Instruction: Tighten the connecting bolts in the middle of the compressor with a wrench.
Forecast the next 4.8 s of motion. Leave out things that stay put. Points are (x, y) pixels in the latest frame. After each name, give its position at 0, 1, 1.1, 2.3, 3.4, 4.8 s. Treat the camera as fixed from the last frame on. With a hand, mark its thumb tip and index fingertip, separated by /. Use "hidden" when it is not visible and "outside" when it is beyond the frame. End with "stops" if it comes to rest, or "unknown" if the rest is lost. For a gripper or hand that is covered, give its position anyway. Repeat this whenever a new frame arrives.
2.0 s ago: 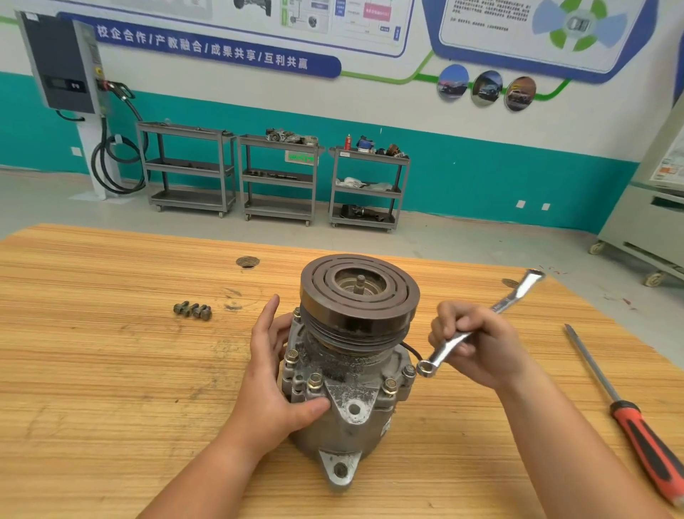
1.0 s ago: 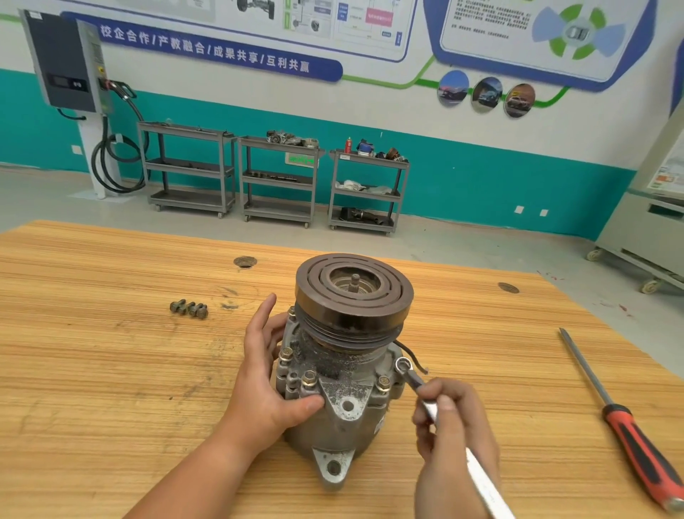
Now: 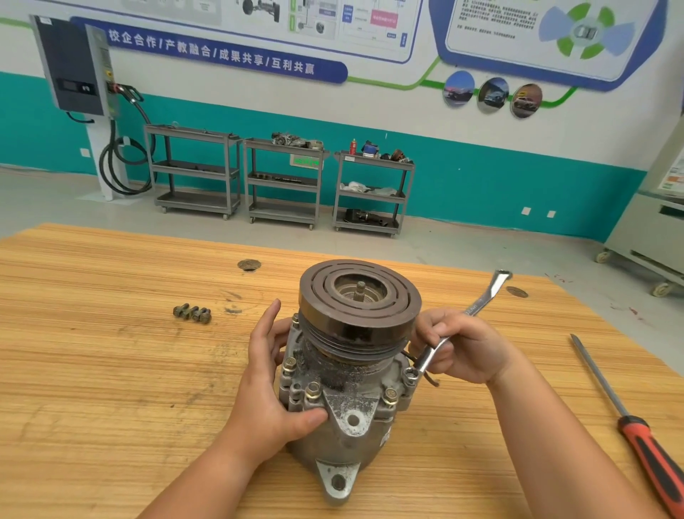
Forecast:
silver offset ring wrench: (462, 320) (492, 342) (490, 345) (467, 315) (530, 365) (527, 376)
right hand: (424, 326)/(426, 336) (447, 348)/(447, 358) (444, 350)/(449, 361) (434, 323)/(435, 321) (512, 323)/(460, 334) (528, 319)/(487, 365)

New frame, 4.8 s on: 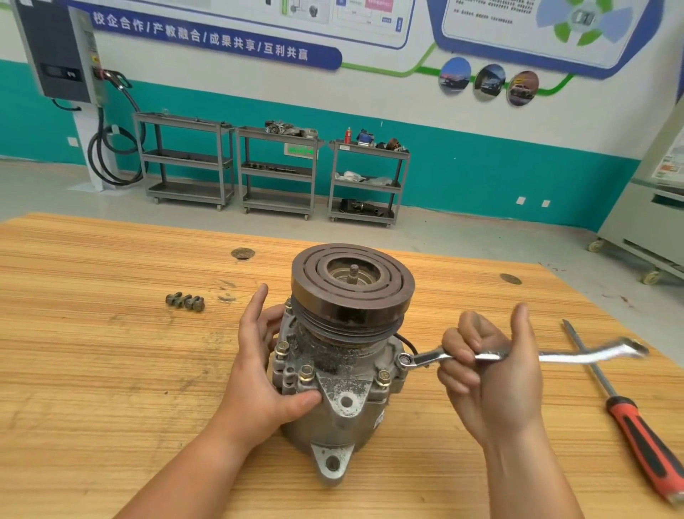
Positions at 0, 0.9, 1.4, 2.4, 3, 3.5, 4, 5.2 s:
silver offset ring wrench: (518, 356) (555, 370) (453, 305) (527, 374) (536, 421) (450, 304) (521, 416) (451, 313)
left hand: (322, 395)/(267, 280) (323, 394)/(268, 281) (324, 394)/(272, 278) (329, 409)/(277, 282) stops
right hand: (521, 300)/(479, 346) (558, 310)/(522, 360) (436, 260)/(439, 309) (509, 314)/(481, 363) (592, 336)/(530, 388) (438, 251)/(435, 305) (551, 349)/(490, 408) (450, 257)/(441, 310)

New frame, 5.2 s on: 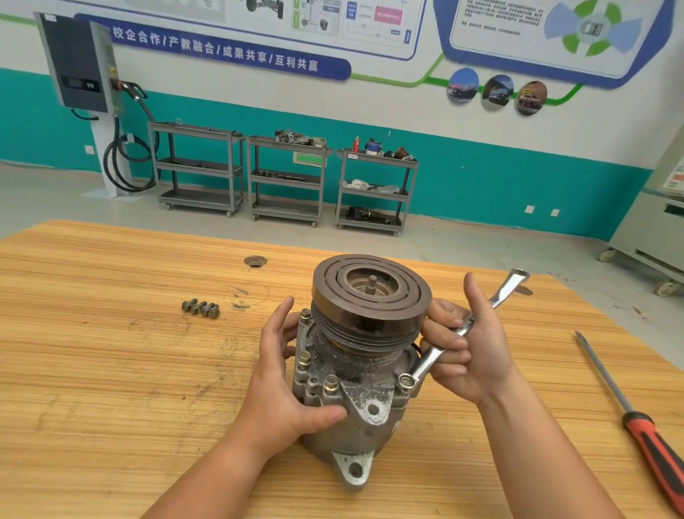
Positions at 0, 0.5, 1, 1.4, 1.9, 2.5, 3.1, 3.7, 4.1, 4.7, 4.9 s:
silver offset ring wrench: (466, 325) (490, 462) (584, 432) (468, 326) (464, 468) (490, 337) (482, 466) (509, 356) (508, 359) (549, 396) (489, 342)
right hand: (465, 270)/(456, 322) (464, 407)/(474, 445) (650, 371)/(548, 409) (472, 267)/(459, 326) (435, 455)/(443, 486) (498, 277)/(475, 336) (456, 438)/(460, 474) (493, 296)/(484, 348) (525, 300)/(492, 365) (601, 334)/(522, 398) (490, 281)/(468, 339)

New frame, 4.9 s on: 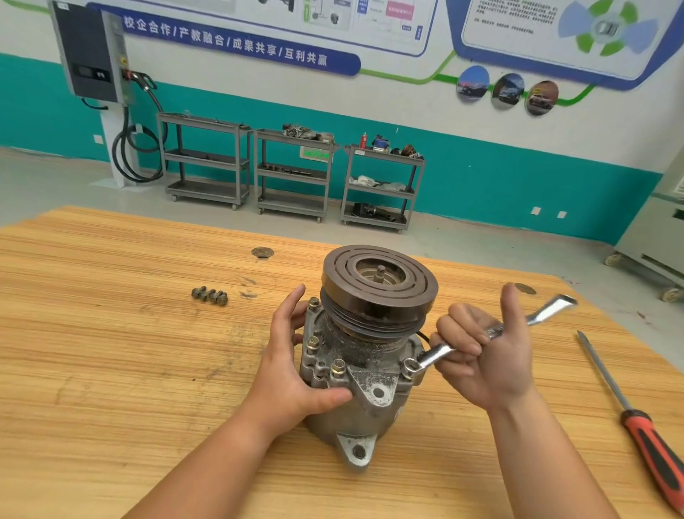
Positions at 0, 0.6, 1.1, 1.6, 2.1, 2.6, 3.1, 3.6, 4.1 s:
silver offset ring wrench: (493, 333) (432, 474) (525, 352) (489, 332) (477, 443) (498, 331) (490, 439) (550, 375) (541, 416)
right hand: (496, 273)/(472, 330) (367, 429)/(383, 449) (544, 300)/(506, 360) (502, 278)/(483, 337) (398, 419)/(411, 458) (501, 273)/(489, 339) (458, 411)/(466, 440) (562, 318)/(524, 379) (549, 345)/(502, 406)

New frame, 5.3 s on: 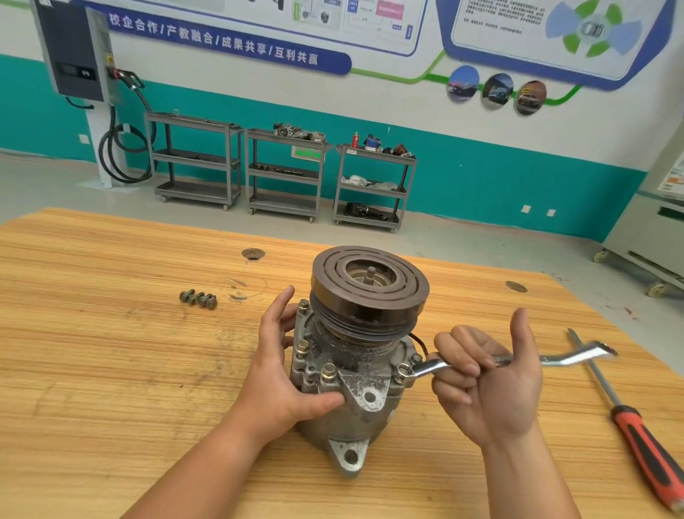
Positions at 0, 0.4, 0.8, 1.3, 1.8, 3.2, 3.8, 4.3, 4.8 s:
silver offset ring wrench: (507, 360) (527, 419) (474, 439) (487, 332) (404, 469) (463, 461) (508, 349) (515, 422) (537, 456)
right hand: (519, 301)/(487, 360) (519, 343)/(487, 406) (415, 413)/(441, 471) (446, 305)/(456, 330) (358, 425)/(377, 466) (421, 400)/(432, 451) (514, 294)/(479, 352) (516, 357)/(477, 414) (598, 395)/(501, 437)

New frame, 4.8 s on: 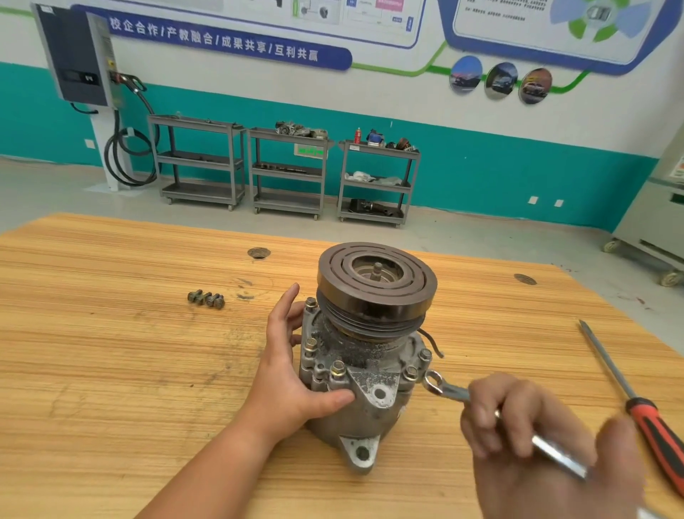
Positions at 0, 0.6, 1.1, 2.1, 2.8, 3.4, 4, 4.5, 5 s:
silver offset ring wrench: (554, 453) (524, 355) (523, 465) (514, 338) (502, 470) (512, 325) (495, 331) (431, 475) (539, 358)
right hand: (616, 390)/(515, 434) (520, 297)/(489, 363) (541, 458)/(501, 475) (510, 280)/(483, 350) (529, 508)/(454, 436) (493, 267)/(475, 313) (487, 274)/(474, 325) (357, 452)/(387, 454) (524, 292)/(498, 345)

